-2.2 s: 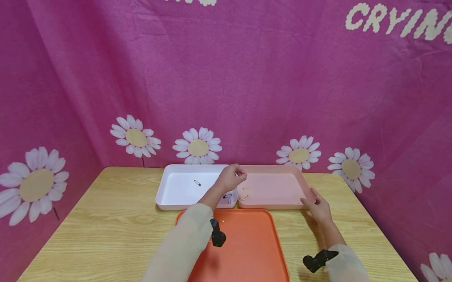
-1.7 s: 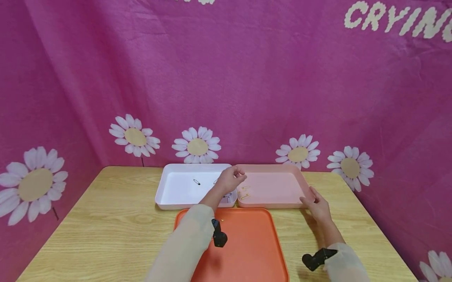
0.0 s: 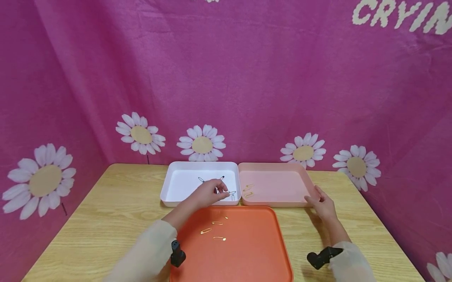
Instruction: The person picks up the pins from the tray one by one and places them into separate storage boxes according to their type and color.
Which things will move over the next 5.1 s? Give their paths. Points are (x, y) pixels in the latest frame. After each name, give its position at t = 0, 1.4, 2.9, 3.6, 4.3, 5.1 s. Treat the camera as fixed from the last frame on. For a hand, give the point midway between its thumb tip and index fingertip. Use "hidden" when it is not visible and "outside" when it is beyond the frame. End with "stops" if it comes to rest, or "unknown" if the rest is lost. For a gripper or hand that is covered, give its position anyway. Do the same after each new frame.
gold safety pin: (206, 230) (207, 230) (205, 206) (216, 196) (228, 187) (236, 182)
left hand: (231, 192) (207, 226) (203, 205) (213, 194) (224, 187) (233, 183)

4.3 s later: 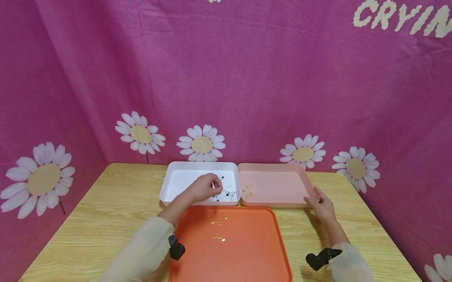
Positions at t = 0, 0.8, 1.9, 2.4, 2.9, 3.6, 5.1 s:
gold safety pin: (227, 187) (236, 183) (252, 180) (256, 178) (257, 178) hidden hidden
left hand: (223, 188) (233, 183) (249, 180) (252, 177) (254, 177) (252, 178) (241, 184)

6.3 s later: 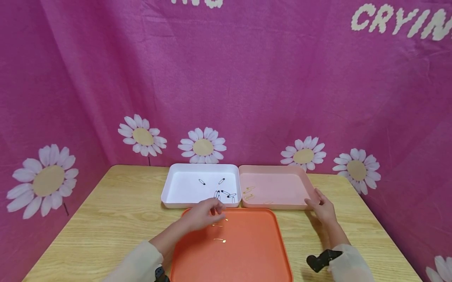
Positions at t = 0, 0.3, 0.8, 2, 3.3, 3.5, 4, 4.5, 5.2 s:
gold safety pin: (220, 240) (220, 240) (220, 240) (221, 242) (232, 200) (233, 194) (241, 184) (251, 180) (261, 178)
left hand: (228, 211) (225, 223) (220, 238) (219, 236) (228, 196) (230, 193) (236, 184) (245, 180) (252, 178)

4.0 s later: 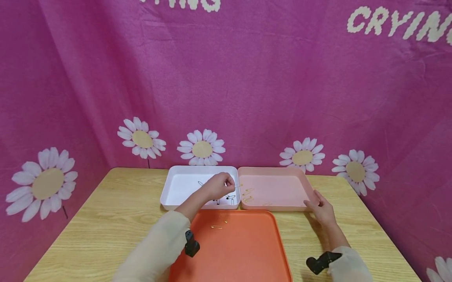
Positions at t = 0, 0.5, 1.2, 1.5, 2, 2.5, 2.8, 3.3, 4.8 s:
gold safety pin: (239, 186) (250, 181) (259, 179) (260, 180) (265, 200) stops
left hand: (235, 186) (244, 182) (251, 180) (251, 181) (259, 181) (253, 185) (247, 190) (239, 197) (215, 224)

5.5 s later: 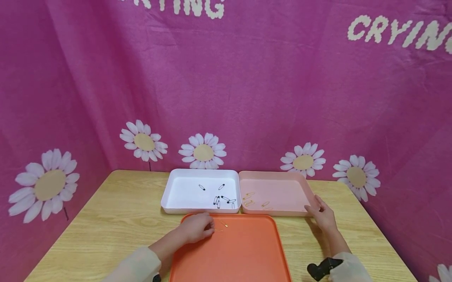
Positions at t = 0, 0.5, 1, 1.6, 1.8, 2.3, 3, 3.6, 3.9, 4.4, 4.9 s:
gold safety pin: (218, 230) (221, 222) (230, 208) (242, 196) (247, 191) (253, 183) (254, 183) (259, 185) (258, 192) (255, 203) (255, 203)
left hand: (216, 227) (218, 219) (227, 207) (237, 193) (241, 189) (247, 183) (248, 182) (255, 182) (259, 183) (254, 188) (245, 193)

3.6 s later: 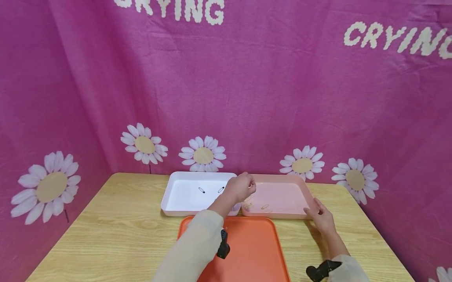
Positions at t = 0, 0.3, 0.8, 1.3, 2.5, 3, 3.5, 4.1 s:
gold safety pin: (258, 187) (257, 194) (254, 205) stops
left hand: (254, 185) (259, 186) (253, 191) (244, 195) (227, 218) (222, 220) stops

